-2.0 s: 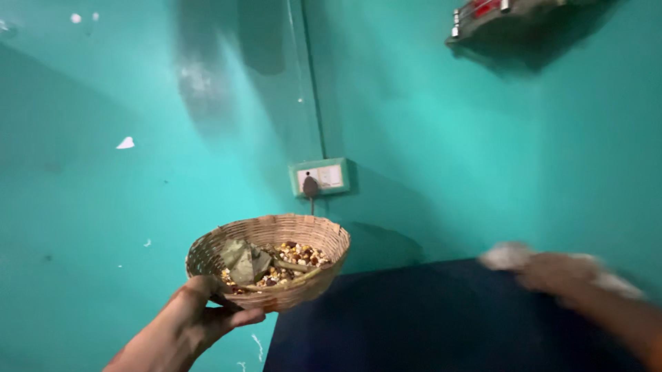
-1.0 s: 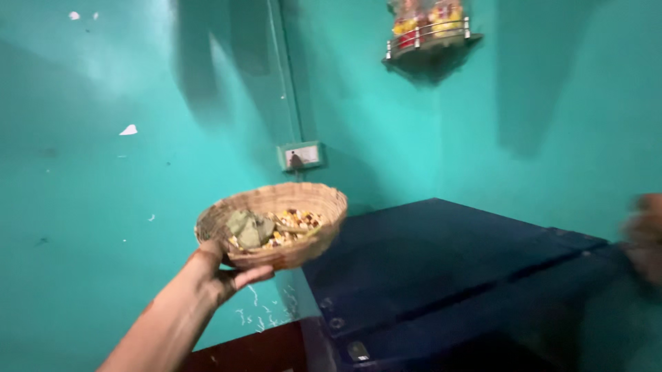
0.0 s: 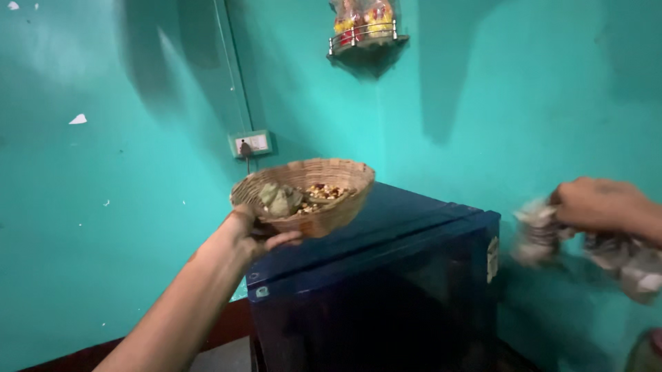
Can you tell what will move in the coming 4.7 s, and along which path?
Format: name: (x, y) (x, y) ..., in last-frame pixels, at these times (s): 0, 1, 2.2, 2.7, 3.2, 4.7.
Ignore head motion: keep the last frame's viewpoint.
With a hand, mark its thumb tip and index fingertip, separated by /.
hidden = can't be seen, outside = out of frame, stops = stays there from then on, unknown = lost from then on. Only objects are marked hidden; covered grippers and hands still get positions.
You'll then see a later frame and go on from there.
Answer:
round wicker basket of kernels: (304, 198) (447, 247) (287, 235) (151, 293) (171, 346) (208, 347)
white striped cloth rag: (584, 248) (495, 243) (309, 227) (309, 227) (309, 227) (209, 367)
left hand: (259, 207)/(281, 212) (393, 241)/(410, 245) (229, 269)/(240, 250) (95, 341)/(115, 328) outside/(128, 363) outside
right hand: (558, 209)/(555, 196) (488, 222)/(457, 207) (368, 191)/(358, 157) (185, 271)/(212, 243) (225, 351)/(217, 357) (229, 351)/(232, 342)

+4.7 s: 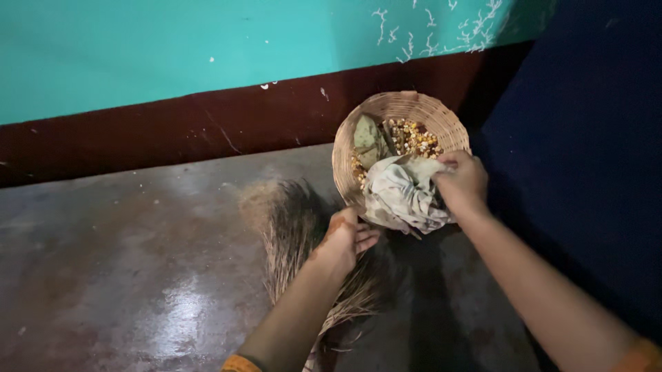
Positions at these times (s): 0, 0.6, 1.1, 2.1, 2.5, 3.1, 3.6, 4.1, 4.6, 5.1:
round wicker basket of kernels: (400, 160) (401, 168) (412, 199) stops
white striped cloth rag: (407, 193) (407, 202) (436, 236) stops
straw hand broom: (310, 325) (310, 325) (310, 325) (310, 325) (310, 325) (310, 325) (310, 325) (315, 338) (326, 336) (293, 353)
left hand: (361, 207)/(366, 211) (354, 205)/(364, 206) (358, 171)/(373, 175) unknown
right hand: (437, 173)/(443, 159) (413, 192)/(415, 167) (447, 124)/(428, 116) unknown

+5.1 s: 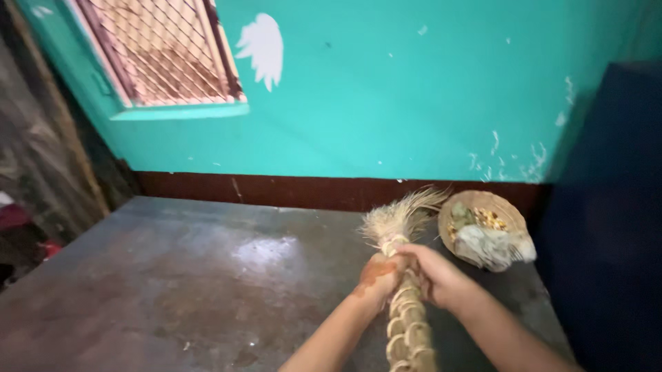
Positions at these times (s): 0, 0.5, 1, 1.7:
straw hand broom: (399, 263) (342, 207) (208, 186) (20, 187)
left hand: (406, 258)/(411, 269) (299, 213)/(292, 207) (83, 235)/(64, 271) outside
right hand: (396, 246)/(390, 257) (322, 190)/(314, 204) (147, 164)/(145, 189) outside

